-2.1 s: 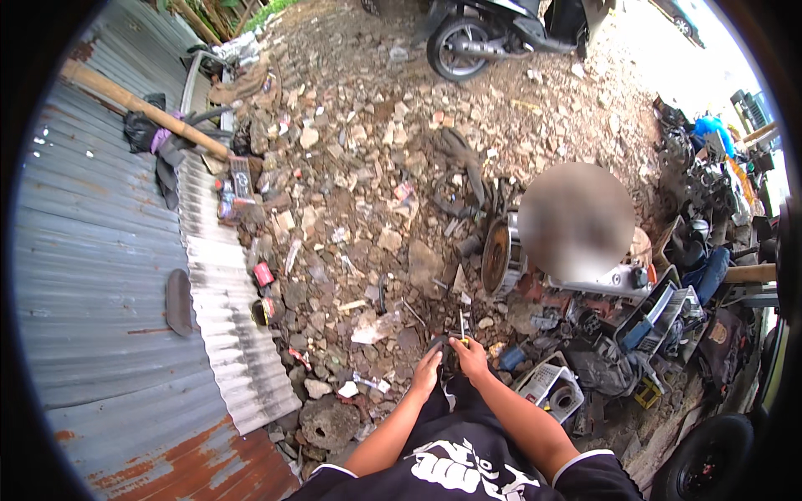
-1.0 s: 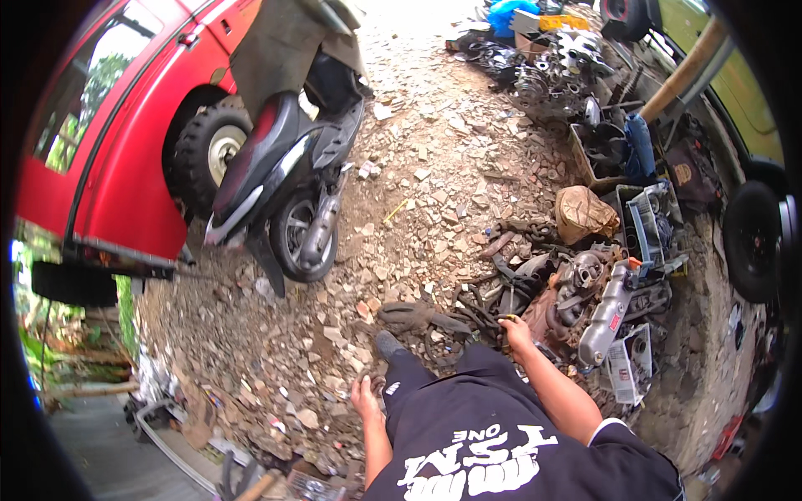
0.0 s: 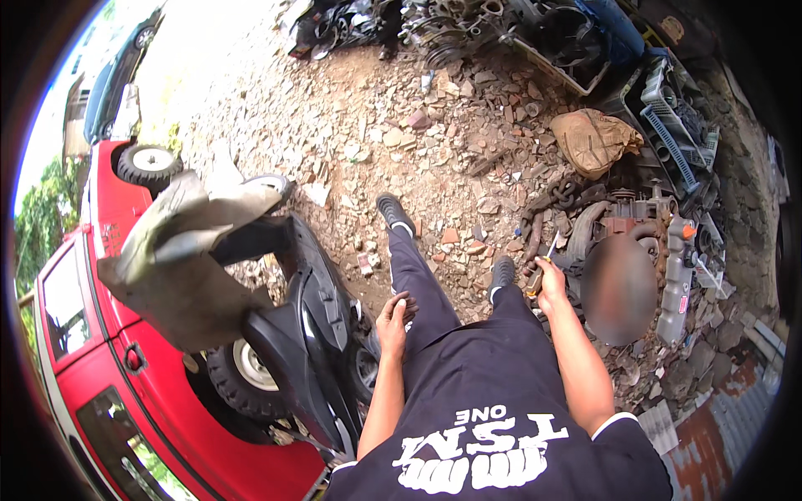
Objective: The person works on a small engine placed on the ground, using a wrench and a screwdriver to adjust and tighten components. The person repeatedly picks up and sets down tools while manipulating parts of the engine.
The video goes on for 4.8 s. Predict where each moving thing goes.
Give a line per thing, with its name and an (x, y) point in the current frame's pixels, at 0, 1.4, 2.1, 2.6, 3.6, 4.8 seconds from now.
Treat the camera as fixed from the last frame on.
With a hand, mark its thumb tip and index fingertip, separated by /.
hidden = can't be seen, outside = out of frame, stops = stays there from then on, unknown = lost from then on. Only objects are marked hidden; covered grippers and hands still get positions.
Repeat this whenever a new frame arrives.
screwdriver with black and yellow handle: (541, 269) (480, 173) (484, 160) (483, 161) (503, 175) (477, 165)
left hand: (402, 302)/(407, 296) (445, 159)/(446, 153) (461, 165)/(471, 162) (461, 159)/(458, 157) (476, 161)/(480, 156) (438, 158)/(439, 159)
right hand: (538, 258)/(535, 258) (483, 178)/(484, 169) (481, 163)/(486, 160) (481, 167)/(486, 164) (492, 173)/(494, 171) (477, 170)/(481, 167)

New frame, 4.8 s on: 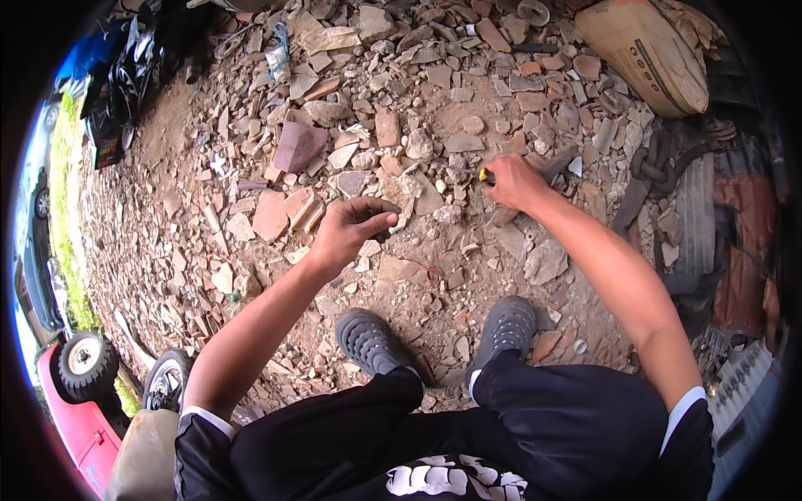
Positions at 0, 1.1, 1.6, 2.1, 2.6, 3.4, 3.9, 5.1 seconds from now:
screwdriver with black and yellow handle: (482, 175) (456, 229) (448, 266) (463, 257) (472, 235) (467, 222) (516, 201) (487, 149)
left hand: (395, 216)/(398, 213) (421, 256)/(423, 246) (416, 291)/(421, 286) (418, 290)/(421, 282) (428, 272)/(432, 269) (420, 279)/(419, 270) (384, 264)/(384, 256) (419, 195)/(424, 184)
right hand: (488, 187)/(491, 174) (430, 251)/(433, 257) (428, 295)/(433, 283) (428, 291)/(433, 284) (444, 274)/(443, 268) (445, 244)/(440, 233) (526, 208)/(520, 195) (484, 159)/(493, 148)

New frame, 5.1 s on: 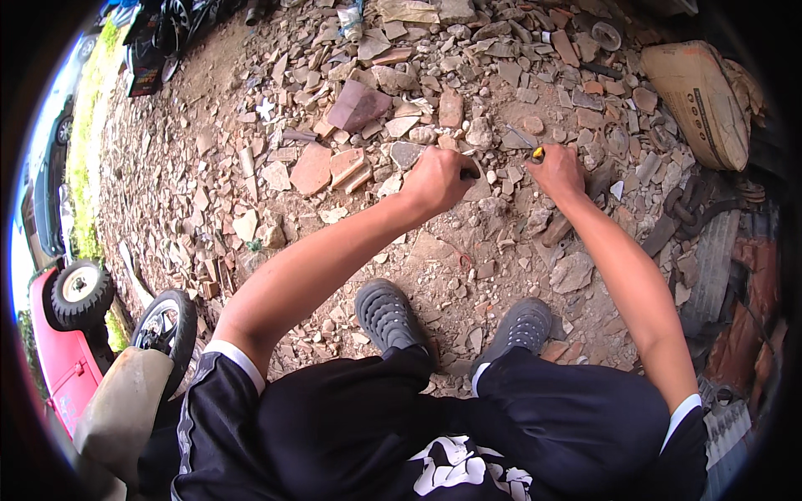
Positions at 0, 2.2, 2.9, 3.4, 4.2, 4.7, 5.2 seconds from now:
screwdriver with black and yellow handle: (538, 153) (554, 188) (529, 236) (540, 239) (543, 239) (531, 239) (530, 242)
left hand: (469, 180)/(475, 172) (485, 210)/(493, 202) (486, 242)/(489, 231) (471, 226)/(472, 222) (472, 230)/(476, 223) (482, 233)/(485, 223) (473, 241)/(476, 232)
right hand: (533, 161)/(543, 153) (527, 190)/(525, 187) (501, 234)/(497, 234) (515, 231)/(510, 227) (524, 237)/(502, 228) (503, 238)/(490, 240) (501, 250)/(492, 245)

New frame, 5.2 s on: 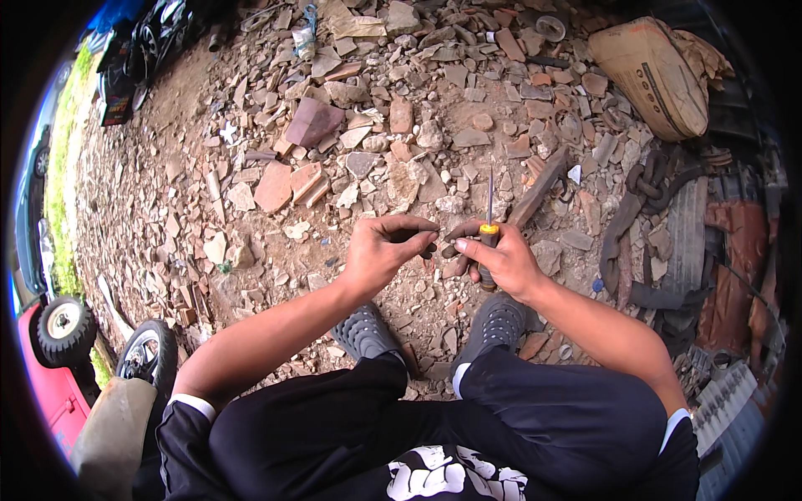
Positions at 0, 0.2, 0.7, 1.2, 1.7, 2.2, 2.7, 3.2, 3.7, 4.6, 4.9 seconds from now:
screwdriver with black and yellow handle: (489, 232) (490, 235) (488, 244) (474, 253) (515, 236) (538, 211) (550, 215) (547, 215) (549, 220) (550, 224) (553, 228)
left hand: (430, 237)/(433, 228) (423, 241)/(427, 233) (429, 255)/(432, 247) (432, 262)/(436, 257) (412, 244)/(414, 250) (469, 165)/(453, 176) (455, 144)/(452, 139) (447, 168)/(449, 149) (444, 144)/(440, 119) (465, 143)/(468, 132) (426, 161)/(432, 157)
right hand: (460, 242)/(451, 240) (462, 245)/(451, 243) (466, 248)/(452, 249) (446, 259)/(436, 262) (490, 229)/(483, 229) (517, 200)/(508, 200) (530, 203)/(523, 206) (528, 205)/(520, 207) (527, 209)/(522, 212) (529, 213)/(524, 216) (533, 218)/(527, 219)

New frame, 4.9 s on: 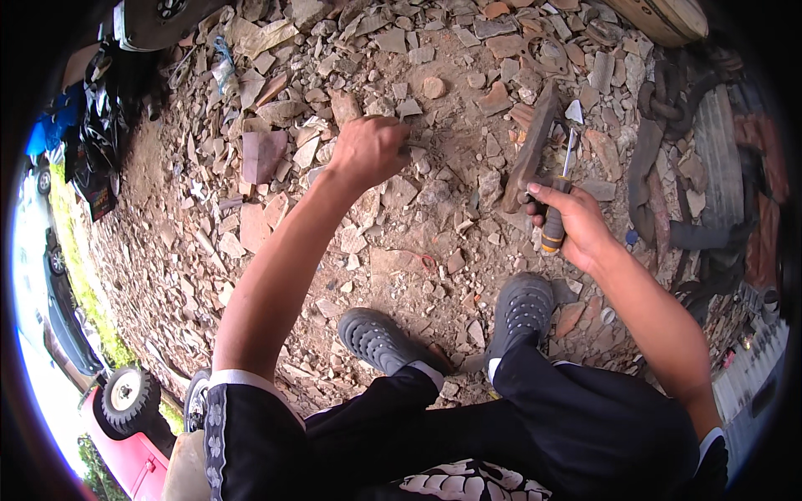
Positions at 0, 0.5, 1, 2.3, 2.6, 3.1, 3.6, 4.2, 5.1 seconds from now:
screwdriver with black and yellow handle: (560, 192) (562, 185) (592, 169) (567, 171) (598, 206) hidden hidden hidden hidden
wooden wire brush: (530, 149) (530, 149) (489, 127) (486, 105) (486, 105) (486, 105) (486, 105) (486, 105) hidden
left hand: (394, 149)/(400, 141) (439, 184)/(433, 154) (457, 181)/(440, 145) (304, 201)/(300, 185) (274, 258)/(295, 278) unknown
right hand: (531, 186)/(526, 187) (536, 181)/(529, 182) (569, 157)/(560, 152) (541, 170)/(528, 164) (580, 188)/(567, 180) unknown

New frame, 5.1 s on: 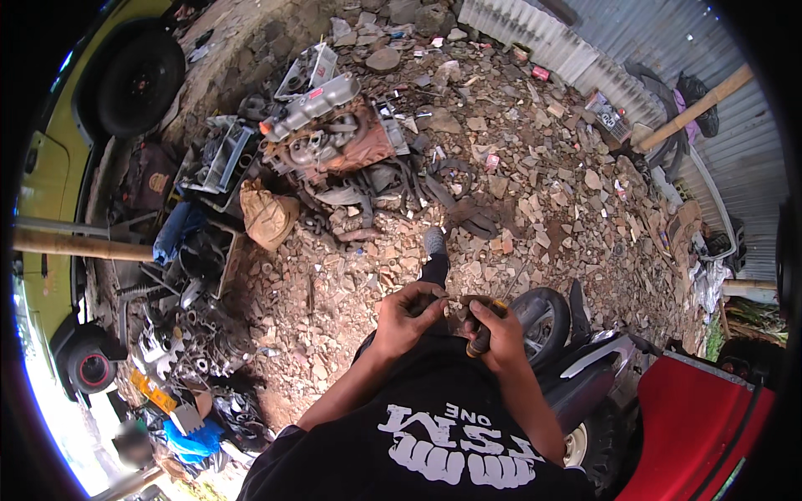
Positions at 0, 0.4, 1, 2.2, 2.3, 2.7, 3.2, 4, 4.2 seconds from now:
screwdriver with black and yellow handle: (491, 323) (529, 197) (538, 69) outside (349, 0) outside (356, 27) (375, 99) (375, 109)
left hand: (442, 303)/(441, 298) (504, 176)/(503, 171) (490, 88)/(487, 96) (367, 30)/(371, 36) (379, 33)/(386, 37) (443, 20)/(451, 20) (412, 26)/(416, 25) (405, 81)/(408, 79) (419, 88)/(423, 87)
right hand: (474, 303)/(464, 300) (519, 179)/(515, 183) (525, 68)/(527, 72) (354, 1)/(356, 4) (349, 5)/(352, 8) (350, 4)/(352, 5) (361, 30)/(362, 32) (381, 99)/(380, 98) (382, 106)/(379, 107)

